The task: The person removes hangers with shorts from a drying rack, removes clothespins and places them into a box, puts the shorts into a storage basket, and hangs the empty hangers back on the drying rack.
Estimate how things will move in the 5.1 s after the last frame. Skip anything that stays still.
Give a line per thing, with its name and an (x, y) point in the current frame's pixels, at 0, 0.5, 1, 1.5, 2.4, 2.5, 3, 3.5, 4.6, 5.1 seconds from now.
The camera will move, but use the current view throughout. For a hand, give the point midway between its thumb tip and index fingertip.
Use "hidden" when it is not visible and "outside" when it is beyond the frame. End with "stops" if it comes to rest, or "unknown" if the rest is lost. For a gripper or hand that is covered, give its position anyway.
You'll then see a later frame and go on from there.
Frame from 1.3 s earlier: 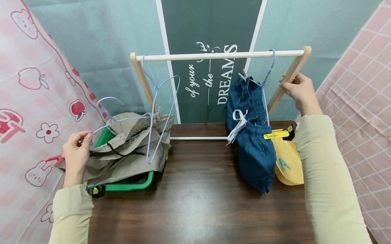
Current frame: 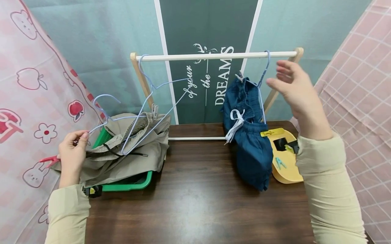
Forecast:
light blue wire hanger: (111, 123) (112, 125) (113, 127) (116, 127) (120, 126) stops
gray clothespin: (155, 111) (156, 114) (158, 116) (161, 117) (165, 121) (165, 121) (168, 120) (182, 104) (277, 76) (299, 110)
red clothespin: (49, 161) (46, 161) (46, 158) (48, 155) (50, 149) (50, 148) (53, 147) (53, 148) (54, 151) (55, 152)
left hand: (86, 132) (86, 133) (87, 135) (91, 134) (94, 129) (94, 129) (95, 128) (96, 128) stops
right hand: (278, 67) (215, 104) (180, 116) (165, 115) (168, 119) (168, 118) (172, 116) (188, 101) (289, 75) (311, 110)

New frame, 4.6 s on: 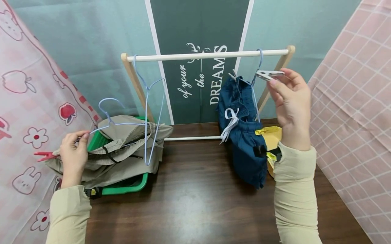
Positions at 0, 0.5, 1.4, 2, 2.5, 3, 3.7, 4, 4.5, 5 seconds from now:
gray clothespin: (269, 75) (292, 108) (281, 157) stops
red clothespin: (44, 156) (45, 157) (47, 157) (47, 157) (47, 157) (47, 157) (43, 158) (42, 157) (40, 159) (36, 159)
right hand: (281, 74) (304, 108) (287, 156) (290, 162) (301, 151) (317, 109) (292, 90) (248, 108) (199, 128) (173, 129)

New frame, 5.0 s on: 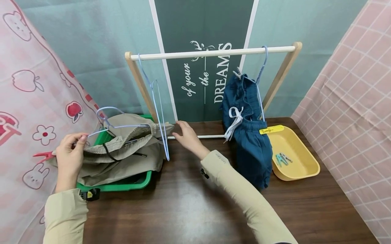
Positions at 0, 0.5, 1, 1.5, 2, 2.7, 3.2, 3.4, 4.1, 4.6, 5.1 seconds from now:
khaki shorts: (117, 152) (120, 152) (123, 152) (121, 153) (119, 153) (123, 152) (126, 151) (127, 151) (129, 151) (129, 151) (126, 156)
light blue wire hanger: (111, 129) (114, 131) (120, 131) (124, 132) (129, 129) (137, 127) (142, 126) (144, 126) (146, 128) (148, 129) (159, 131)
red clothespin: (43, 156) (47, 155) (53, 151) (62, 150) (63, 142) (74, 137) (77, 134) (81, 132) (85, 130) (89, 127) (98, 128)
left hand: (86, 135) (91, 134) (96, 134) (44, 136) (53, 145) (73, 140) (74, 138) (77, 138) (79, 135) (83, 133) (92, 132)
right hand: (177, 128) (165, 133) (167, 137) (170, 138) (172, 138) (178, 138) (181, 138) (183, 138) (183, 116) (149, 100) (114, 122)

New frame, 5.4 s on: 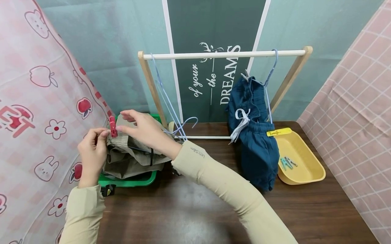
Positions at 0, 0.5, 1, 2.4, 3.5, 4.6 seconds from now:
light blue wire hanger: (172, 133) (176, 135) (177, 136) (159, 133) (149, 132) (147, 132)
red clothespin: (113, 126) (118, 127) (122, 128) (175, 92) (273, 77) (298, 141)
left hand: (108, 130) (112, 130) (114, 130) (96, 130) (78, 136) (77, 137)
right hand: (118, 120) (116, 122) (121, 122) (181, 86) (286, 73) (307, 141)

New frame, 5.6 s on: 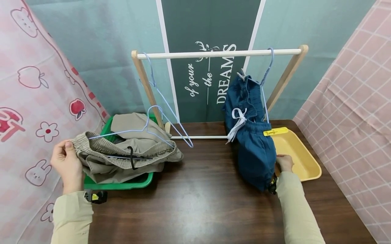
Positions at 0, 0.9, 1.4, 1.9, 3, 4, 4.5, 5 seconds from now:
left hand: (70, 140) (70, 140) (70, 140) (71, 138) (69, 142) (75, 140) (97, 131) (110, 138)

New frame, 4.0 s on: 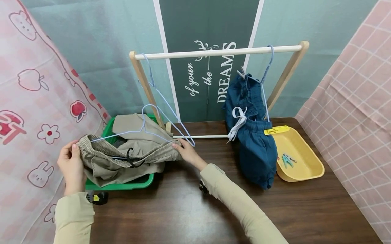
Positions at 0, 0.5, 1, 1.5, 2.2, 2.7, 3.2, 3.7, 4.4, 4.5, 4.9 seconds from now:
light blue wire hanger: (141, 134) (138, 133) (137, 133) (126, 132) (119, 133) (112, 132) (110, 132) (107, 132) stops
left hand: (76, 142) (97, 133) (110, 139) (93, 137) (82, 137) (76, 140) (76, 142) (76, 146) (78, 148) stops
right hand: (176, 145) (175, 139) (174, 140) (173, 136) (174, 140) (174, 138) (178, 137) (174, 138) (163, 147) (162, 148) (161, 152)

